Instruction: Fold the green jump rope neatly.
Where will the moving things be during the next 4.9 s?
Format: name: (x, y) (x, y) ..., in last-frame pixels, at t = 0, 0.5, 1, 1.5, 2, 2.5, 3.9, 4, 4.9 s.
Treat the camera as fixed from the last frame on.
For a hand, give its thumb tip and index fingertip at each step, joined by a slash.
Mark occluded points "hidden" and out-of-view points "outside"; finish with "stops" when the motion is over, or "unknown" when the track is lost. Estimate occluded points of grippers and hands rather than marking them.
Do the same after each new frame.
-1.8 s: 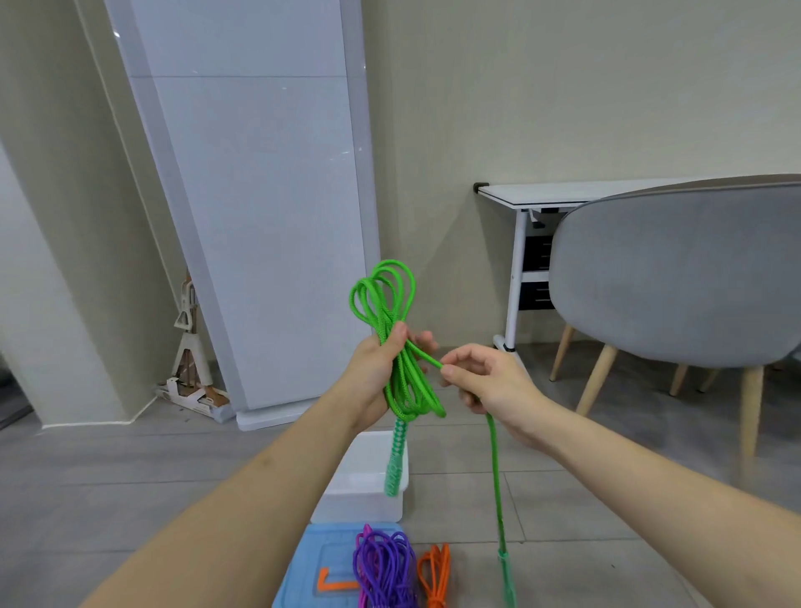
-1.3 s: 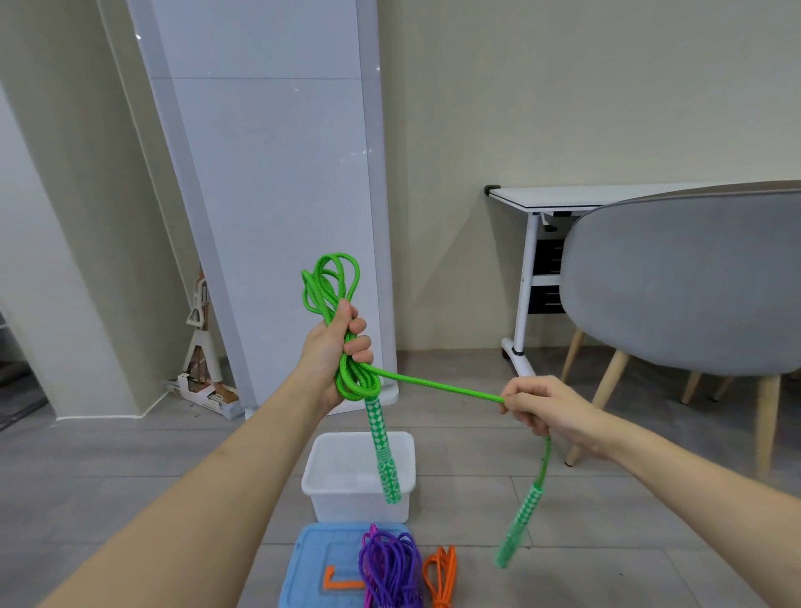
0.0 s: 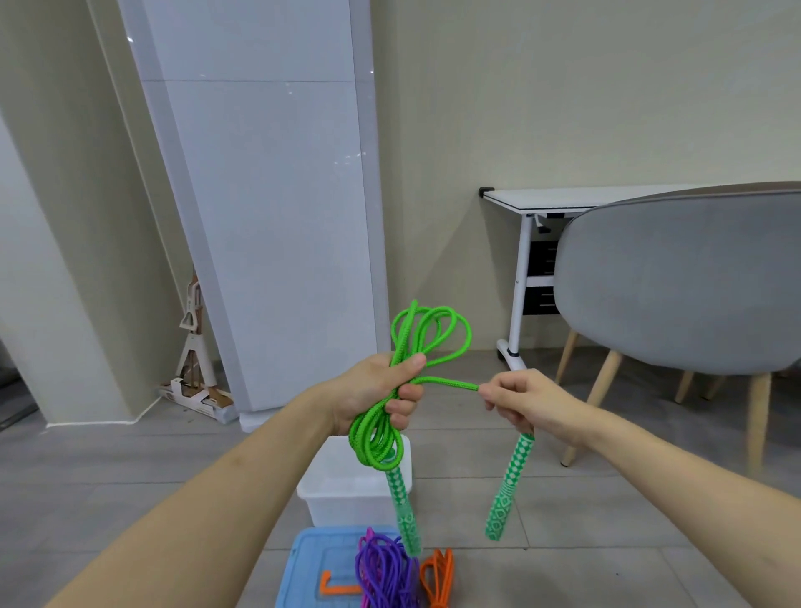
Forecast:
green jump rope: (400, 382) (439, 483) (459, 530) (417, 396) (426, 360) (441, 476) (420, 377) (419, 376) (427, 376)
left hand: (430, 360)/(414, 374) (443, 523)/(445, 489) (440, 548)/(438, 504) (446, 412)/(415, 385) (427, 319)/(432, 361) (475, 490)/(459, 473) (427, 387)/(415, 365) (422, 384)/(413, 362) (419, 387)/(412, 372)
right hand: (478, 389)/(490, 411) (467, 427)/(489, 433) (469, 446)/(483, 450) (448, 379)/(454, 394) (455, 385)/(456, 398) (461, 450)/(499, 425) (510, 379)/(492, 386) (498, 388)/(485, 392) (429, 366)/(441, 387)

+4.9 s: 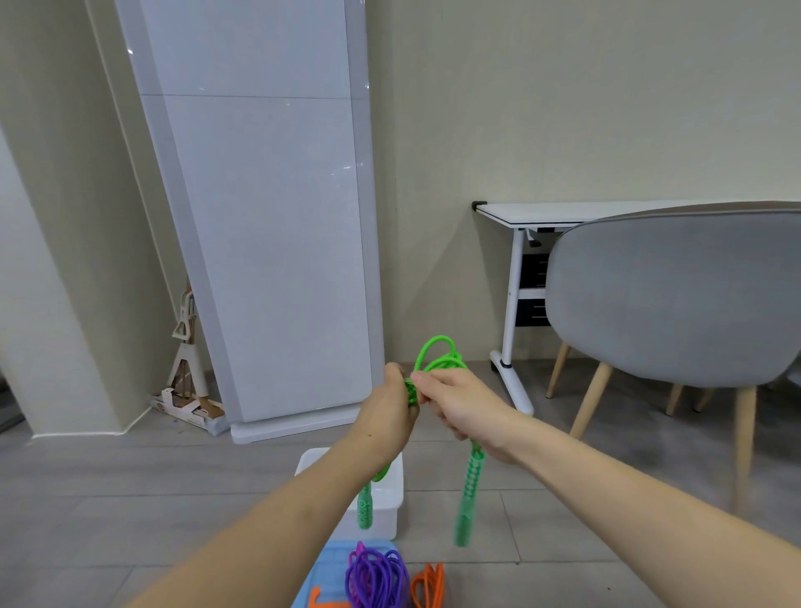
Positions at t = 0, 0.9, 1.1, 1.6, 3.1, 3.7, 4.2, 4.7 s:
green jump rope: (416, 389) (397, 355) (408, 358) (430, 405) (420, 365) (414, 362) (415, 359) (419, 356)
left hand: (408, 399)/(402, 384) (421, 371)/(396, 344) (444, 368)/(416, 360) (456, 399)/(428, 411) (425, 337)/(442, 361) (403, 330)/(429, 356) (403, 325)/(429, 337) (450, 368)/(430, 360)
right hand: (418, 379)/(429, 400) (444, 365)/(435, 389) (451, 365)/(444, 385) (461, 403)/(464, 404) (439, 373)/(427, 374) (415, 395)/(404, 369) (422, 397)/(411, 356) (441, 390)/(424, 348)

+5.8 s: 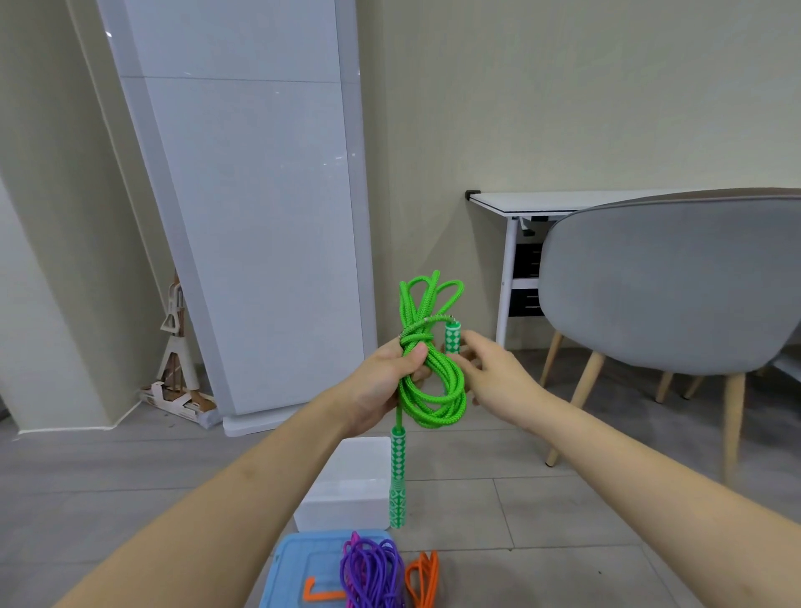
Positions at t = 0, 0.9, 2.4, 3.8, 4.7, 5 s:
green jump rope: (423, 349) (425, 349) (411, 327) (424, 325) (434, 346) (437, 340)
left hand: (427, 346)/(433, 357) (430, 348)/(428, 336) (413, 324)/(408, 310) (416, 312)/(434, 325) (429, 331)/(441, 342) (427, 328)/(438, 328)
right hand: (444, 352)/(443, 354) (437, 342)/(435, 328) (433, 375)/(419, 353) (451, 332)/(432, 341) (454, 376)/(452, 308) (464, 363)/(446, 324)

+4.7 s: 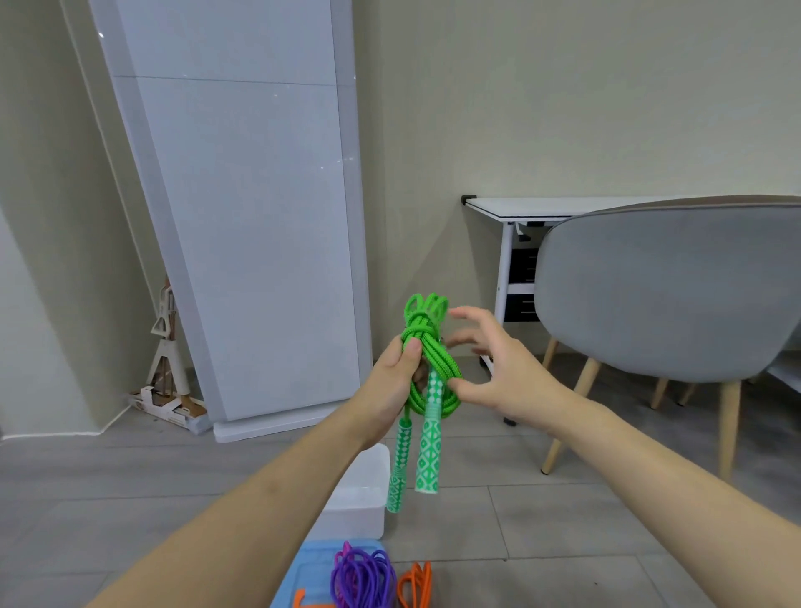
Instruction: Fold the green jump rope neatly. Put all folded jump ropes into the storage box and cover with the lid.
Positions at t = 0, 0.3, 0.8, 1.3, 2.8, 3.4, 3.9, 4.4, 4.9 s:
green jump rope: (427, 353) (430, 347) (447, 359) (458, 372) (479, 350) (469, 360) (480, 378) (435, 430) (402, 537)
left hand: (422, 337)/(435, 349) (420, 335)/(432, 334) (442, 356)/(449, 352) (466, 394)/(464, 376) (444, 436)/(440, 430) (456, 453)/(446, 434) (441, 443)/(441, 430) (414, 524)/(422, 502) outside/(354, 599)
right hand: (447, 385)/(446, 314) (458, 370)/(440, 330) (465, 309)/(435, 329) (456, 319)/(453, 325) (486, 273)/(496, 291) (461, 295)/(465, 306) (475, 337)/(472, 348) (419, 389)/(417, 391) (403, 501)/(395, 504)

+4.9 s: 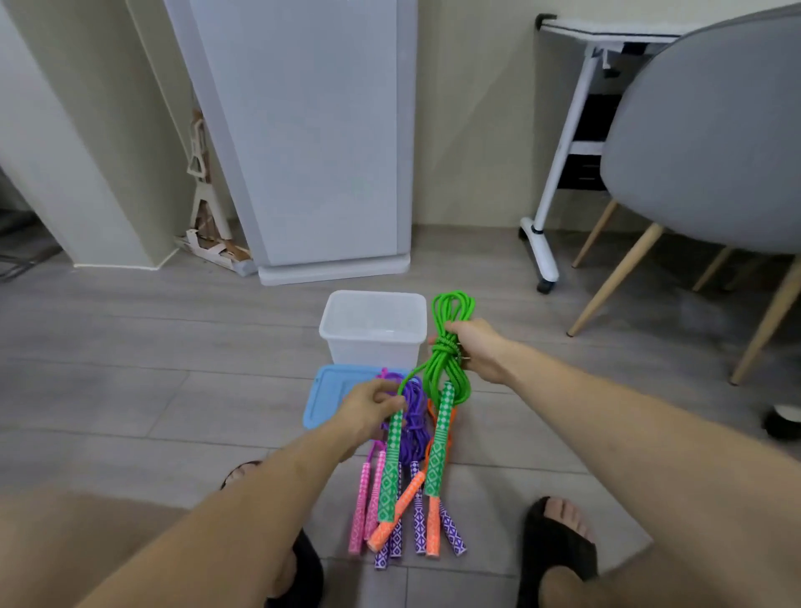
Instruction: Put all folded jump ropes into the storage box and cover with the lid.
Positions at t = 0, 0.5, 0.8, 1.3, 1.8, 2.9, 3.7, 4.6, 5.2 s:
green jump rope: (446, 355) (424, 415) (418, 420) (420, 424) (434, 435) (450, 260) (397, 224) (389, 266) (402, 285)
bunch of purple, pink and orange jump ropes: (408, 436) (408, 436) (408, 436) (397, 432) (416, 435) (428, 244) (382, 207) (376, 253) (383, 276)
left hand: (403, 404)/(402, 395) (397, 459)/(392, 452) (399, 455)/(394, 452) (387, 413)/(385, 417) (414, 411)/(416, 415) (420, 224)/(438, 209) (370, 193)/(382, 195) (381, 308)/(362, 266) (359, 328)/(353, 301)
right hand: (449, 327)/(441, 329) (419, 398)/(422, 403) (413, 407)/(417, 408) (417, 398)/(439, 415) (405, 410)/(417, 408) (425, 219)/(426, 218) (384, 196)/(390, 194) (380, 244)/(391, 241) (387, 272)/(403, 263)

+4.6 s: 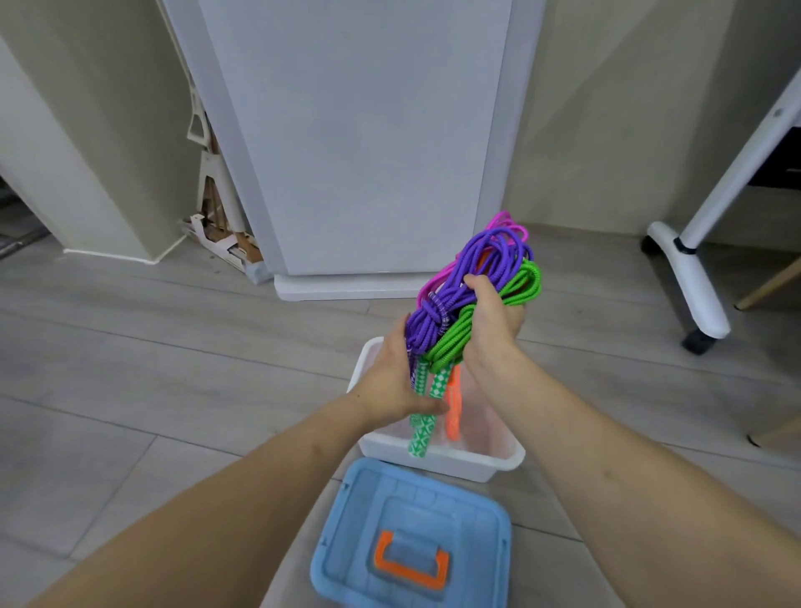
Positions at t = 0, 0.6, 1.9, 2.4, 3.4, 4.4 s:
green jump rope: (473, 323) (490, 353) (424, 385) (474, 385) (468, 283) (473, 382)
bunch of purple, pink and orange jump ropes: (452, 301) (458, 340) (430, 419) (438, 411) stops
left hand: (453, 408)/(422, 317) (407, 416)/(400, 363) (385, 381)/(381, 350) (409, 400)/(408, 363) (428, 375)/(425, 357) (416, 413)/(414, 378)
right hand: (460, 282)/(478, 274) (466, 329)/(494, 312) (404, 406)/(418, 339) (468, 411)/(480, 358) (447, 273)/(456, 277) (483, 377)/(489, 368)

